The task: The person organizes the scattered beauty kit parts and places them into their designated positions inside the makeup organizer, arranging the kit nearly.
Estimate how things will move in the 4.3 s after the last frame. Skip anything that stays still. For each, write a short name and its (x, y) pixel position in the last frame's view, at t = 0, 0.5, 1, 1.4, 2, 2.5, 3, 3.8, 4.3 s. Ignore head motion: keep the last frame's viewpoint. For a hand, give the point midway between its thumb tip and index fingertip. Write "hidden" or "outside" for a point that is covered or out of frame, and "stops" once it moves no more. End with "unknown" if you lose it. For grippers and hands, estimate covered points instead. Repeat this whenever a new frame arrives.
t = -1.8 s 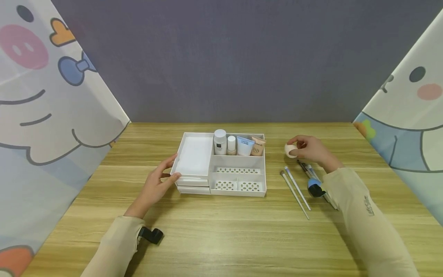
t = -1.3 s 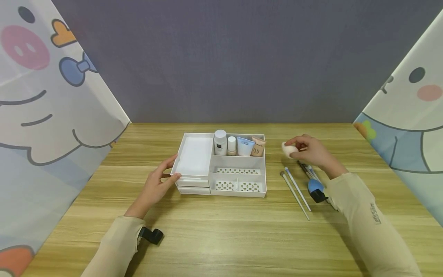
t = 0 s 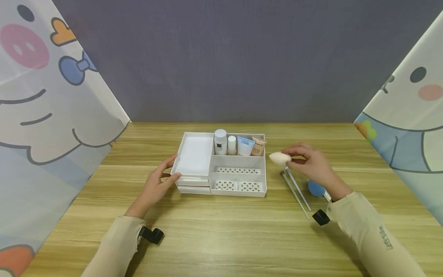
cream makeup sponge: (280, 158) (268, 165) (254, 171) (245, 176) (234, 182) (227, 183) stops
right hand: (287, 159) (274, 165) (258, 173) (248, 178) (236, 184) (228, 186) (227, 186) (245, 183) (265, 180)

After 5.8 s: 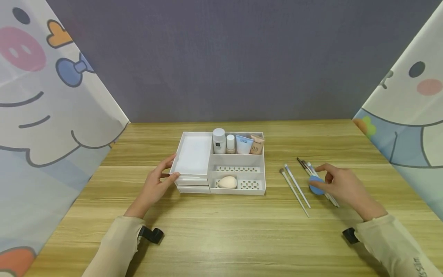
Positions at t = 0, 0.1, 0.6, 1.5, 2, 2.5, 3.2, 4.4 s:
blue makeup sponge: (316, 185) (317, 185) (314, 186) (311, 183) (302, 178) (292, 174) (274, 176) (250, 180)
right hand: (316, 179) (317, 181) (316, 188) (313, 184) (302, 180) (292, 178) (273, 181) (248, 185)

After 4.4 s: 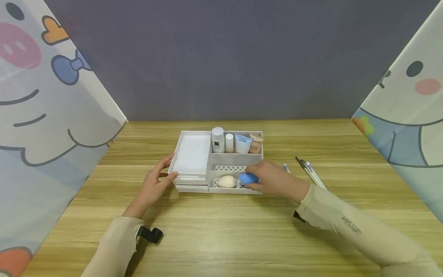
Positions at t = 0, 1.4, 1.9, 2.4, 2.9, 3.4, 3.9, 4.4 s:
right hand: (247, 185) (257, 178) (280, 170) (291, 180) (288, 188) (288, 188) (287, 190) (287, 184)

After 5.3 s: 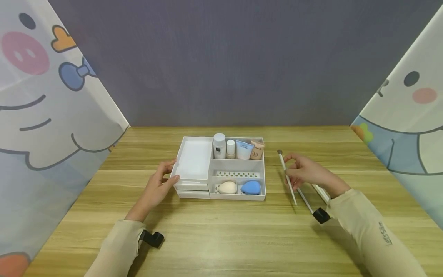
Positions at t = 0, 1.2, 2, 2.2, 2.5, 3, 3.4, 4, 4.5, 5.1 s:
white brush with brown bristles: (287, 178) (261, 156) (231, 156) (224, 155) (213, 152) (198, 150) (190, 151) (186, 155) (183, 158) (182, 159)
right hand: (286, 169) (260, 148) (228, 145) (221, 144) (211, 141) (197, 141) (191, 141) (182, 150) stops

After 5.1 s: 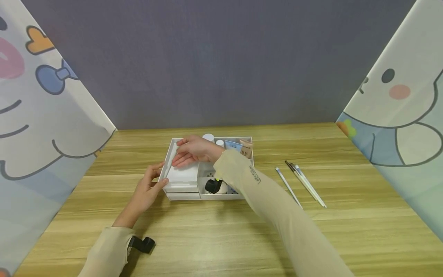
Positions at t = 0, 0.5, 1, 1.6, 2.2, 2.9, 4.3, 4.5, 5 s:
right hand: (172, 149) (174, 148) (190, 150) (219, 160) (251, 164) (278, 166) (286, 186) stops

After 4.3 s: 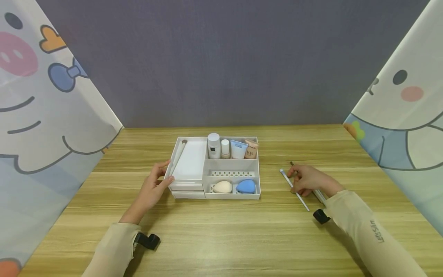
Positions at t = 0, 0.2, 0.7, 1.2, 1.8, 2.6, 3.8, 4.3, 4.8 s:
white brush with pale blue tip: (295, 190) (294, 190) (296, 190) (297, 190) (296, 187) (285, 178) (266, 174) (255, 171) (241, 170)
right hand: (291, 187) (291, 189) (291, 188) (292, 186) (294, 182) (285, 172) (268, 167) (255, 163) (239, 163)

